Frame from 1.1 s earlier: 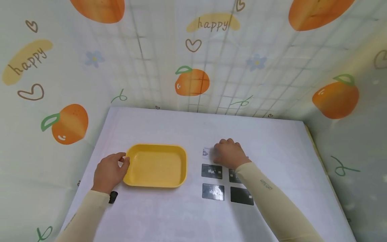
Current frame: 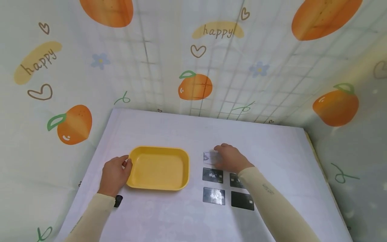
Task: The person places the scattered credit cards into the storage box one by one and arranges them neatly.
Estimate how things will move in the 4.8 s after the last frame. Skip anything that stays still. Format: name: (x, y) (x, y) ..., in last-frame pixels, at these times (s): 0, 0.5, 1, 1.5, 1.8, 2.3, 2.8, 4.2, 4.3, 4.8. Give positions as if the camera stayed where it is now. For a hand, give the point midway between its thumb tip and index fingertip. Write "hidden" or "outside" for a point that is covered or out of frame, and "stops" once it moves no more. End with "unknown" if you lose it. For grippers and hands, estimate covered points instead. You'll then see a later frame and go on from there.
white patterned card: (212, 157) (200, 145) (156, 157) (148, 165) (149, 163) (148, 162) (148, 163) (152, 165) stops
left hand: (145, 157) (150, 158) (149, 154) (149, 153) (149, 153) (150, 154) (150, 154) (153, 156) stops
right hand: (227, 156) (214, 148) (176, 157) (166, 163) (166, 161) (168, 161) (170, 159) (254, 161) stops

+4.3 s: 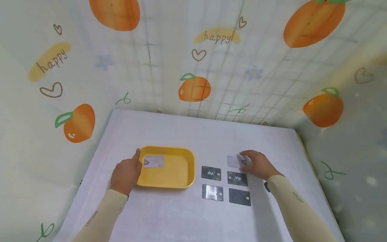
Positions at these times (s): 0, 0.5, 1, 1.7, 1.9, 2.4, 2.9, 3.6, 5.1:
white patterned card: (236, 161) (237, 162) (237, 162) (236, 162) (237, 162) (237, 162) (237, 162) (222, 150) (175, 162)
right hand: (250, 159) (250, 160) (250, 160) (250, 161) (249, 162) (249, 163) (250, 162) (235, 152) (191, 162)

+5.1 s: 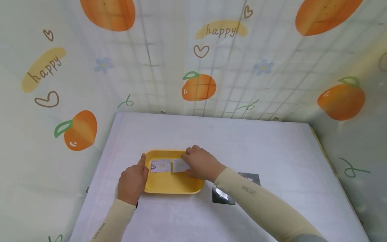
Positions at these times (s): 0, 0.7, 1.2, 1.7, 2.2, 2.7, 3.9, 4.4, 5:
right hand: (198, 165) (197, 168) (198, 166) (197, 164) (197, 163) (198, 164) (237, 178) (237, 189) (236, 193)

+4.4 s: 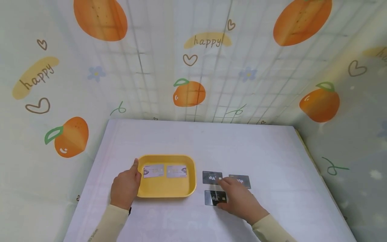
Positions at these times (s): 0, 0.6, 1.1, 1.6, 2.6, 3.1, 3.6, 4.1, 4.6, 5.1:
black VIP card: (215, 198) (215, 198) (215, 198) (216, 199) (210, 182) (182, 174) (163, 177) (150, 183) stops
right hand: (227, 191) (226, 194) (225, 195) (225, 197) (221, 181) (196, 172) (176, 174) (164, 179) (160, 180) (160, 181)

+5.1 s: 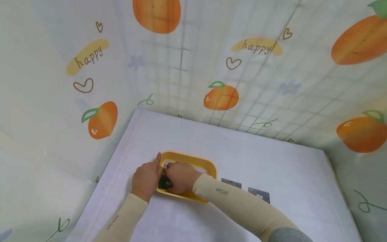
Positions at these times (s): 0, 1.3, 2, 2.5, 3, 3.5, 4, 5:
right hand: (180, 181) (213, 175) (250, 188) (249, 189) (248, 189) (248, 191) (248, 191) (250, 180)

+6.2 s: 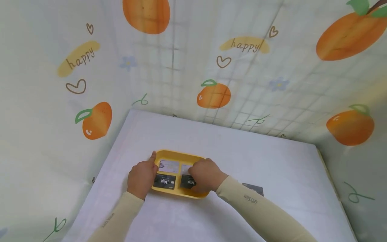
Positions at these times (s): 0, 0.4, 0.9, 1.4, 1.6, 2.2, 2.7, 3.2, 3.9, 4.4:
yellow plastic storage tray: (181, 175) (181, 174) (181, 174) (181, 174) (180, 175) (181, 175) (181, 175) (181, 176) (200, 184) (206, 185)
left hand: (170, 157) (170, 157) (170, 157) (170, 157) (169, 157) (170, 158) (170, 159) (171, 160) (187, 167) (193, 167)
right hand: (206, 181) (207, 184) (206, 184) (205, 184) (206, 182) (234, 184) (261, 207) (265, 213) stops

